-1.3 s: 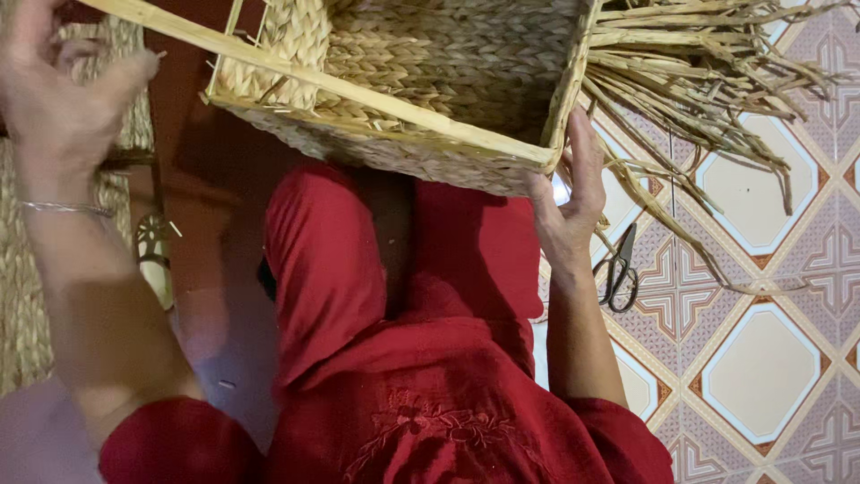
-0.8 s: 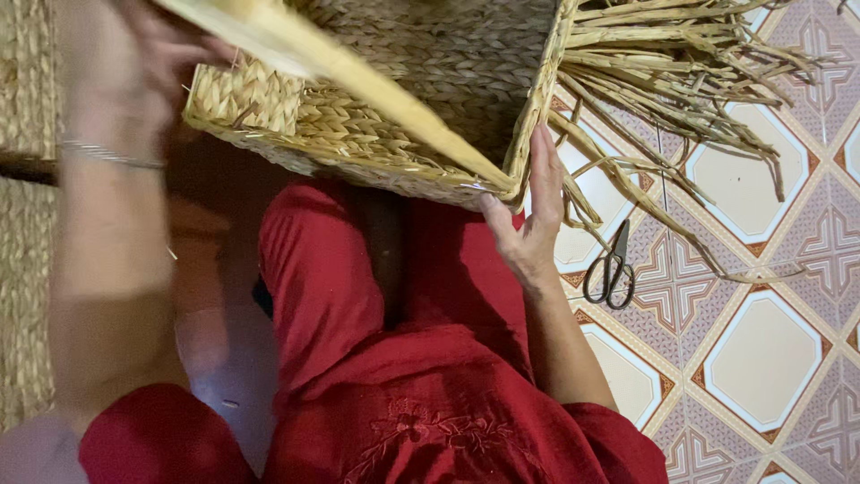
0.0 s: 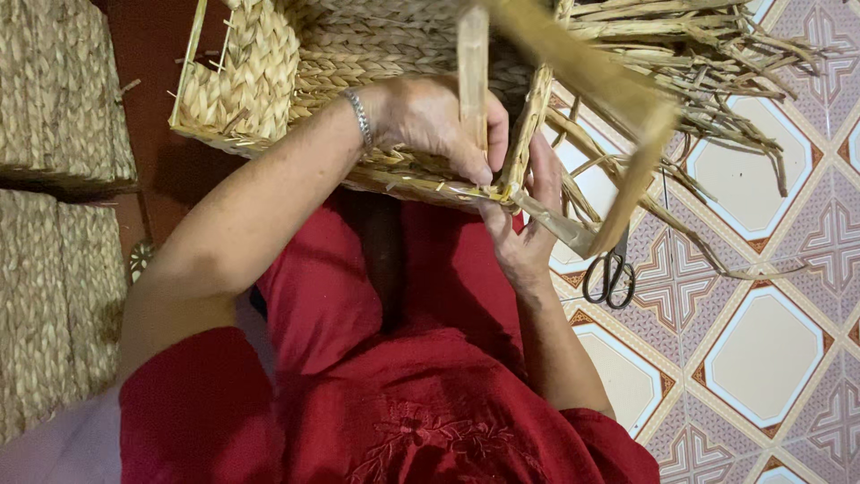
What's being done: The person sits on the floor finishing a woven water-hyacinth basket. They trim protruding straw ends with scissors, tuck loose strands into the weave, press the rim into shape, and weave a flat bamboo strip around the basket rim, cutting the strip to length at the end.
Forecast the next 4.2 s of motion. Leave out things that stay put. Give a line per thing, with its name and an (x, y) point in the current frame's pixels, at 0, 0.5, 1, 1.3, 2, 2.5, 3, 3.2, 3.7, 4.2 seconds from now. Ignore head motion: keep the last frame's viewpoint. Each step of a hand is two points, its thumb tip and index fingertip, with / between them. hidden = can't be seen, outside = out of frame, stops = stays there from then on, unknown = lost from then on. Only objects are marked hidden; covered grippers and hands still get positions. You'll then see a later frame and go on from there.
woven water-hyacinth basket: (370, 81) (368, 82) (373, 79) (373, 80) (368, 89) (357, 93) (356, 103) (362, 110) (359, 120) (359, 125)
flat pale weaving strip: (618, 87) (700, 102) (587, 138) (512, 229) (636, 213) (512, 292) (522, 314) (506, 311) (478, 359) (478, 359)
left hand: (483, 182)/(488, 167) (483, 197)/(480, 174) (485, 194)/(495, 182) (482, 203)/(495, 178) (463, 211)/(453, 195) (471, 205)/(466, 191) (468, 211)/(465, 198) (450, 212)/(458, 205) (396, 245)/(400, 241) (363, 269)/(367, 256)
right hand: (484, 197)/(535, 138) (482, 202)/(544, 142) (483, 213)/(523, 197) (481, 231)/(486, 214) (473, 268)/(475, 265) (541, 369)/(538, 364) (551, 419)/(551, 418) (540, 404)/(541, 393) (558, 274)/(560, 272) (557, 223)/(562, 224)

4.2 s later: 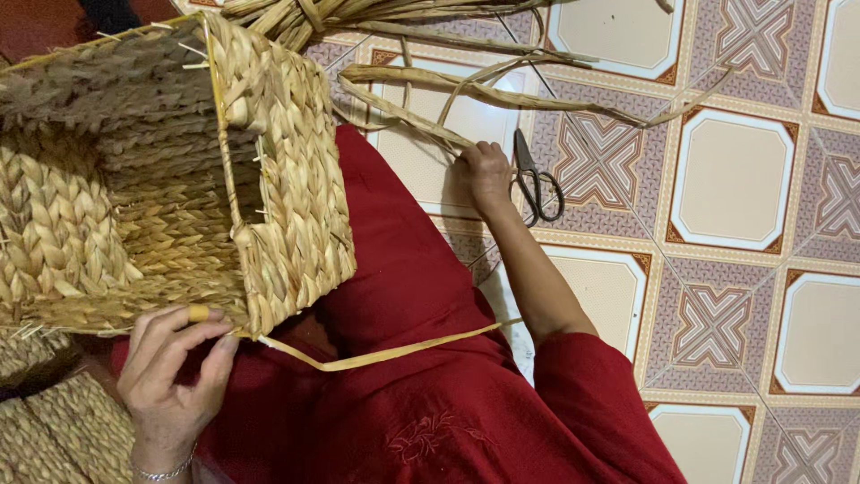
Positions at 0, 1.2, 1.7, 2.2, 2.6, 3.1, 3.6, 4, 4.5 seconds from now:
woven water-hyacinth basket: (161, 188) (144, 211) (141, 210) (155, 218) stops
long dried hyacinth strand: hidden hidden (400, 79) (389, 167) (190, 262) (231, 205) (409, 201) (380, 191) (396, 141)
thick dried hyacinth stalk: (417, 124) (475, 75) (456, 94) stops
black scissors: (532, 177) (532, 177) (532, 177) (532, 177) (532, 177) (532, 177) (532, 177) (537, 180) (553, 182)
left hand: (231, 333)/(219, 322) (230, 339)/(223, 340) (203, 349)/(203, 344) (382, 263)/(361, 211) (217, 263)/(247, 248) (233, 213)/(241, 203) (412, 209)/(430, 201) (359, 170)/(377, 170) (396, 175)/(415, 169)
right hand: (460, 155)/(464, 153) (448, 152)/(443, 139) (406, 89)/(406, 93) (439, 185)/(434, 189) (428, 245)/(424, 242) (418, 275)/(410, 263) (484, 214)/(482, 212) (542, 195)/(548, 180) (560, 174)/(548, 189)

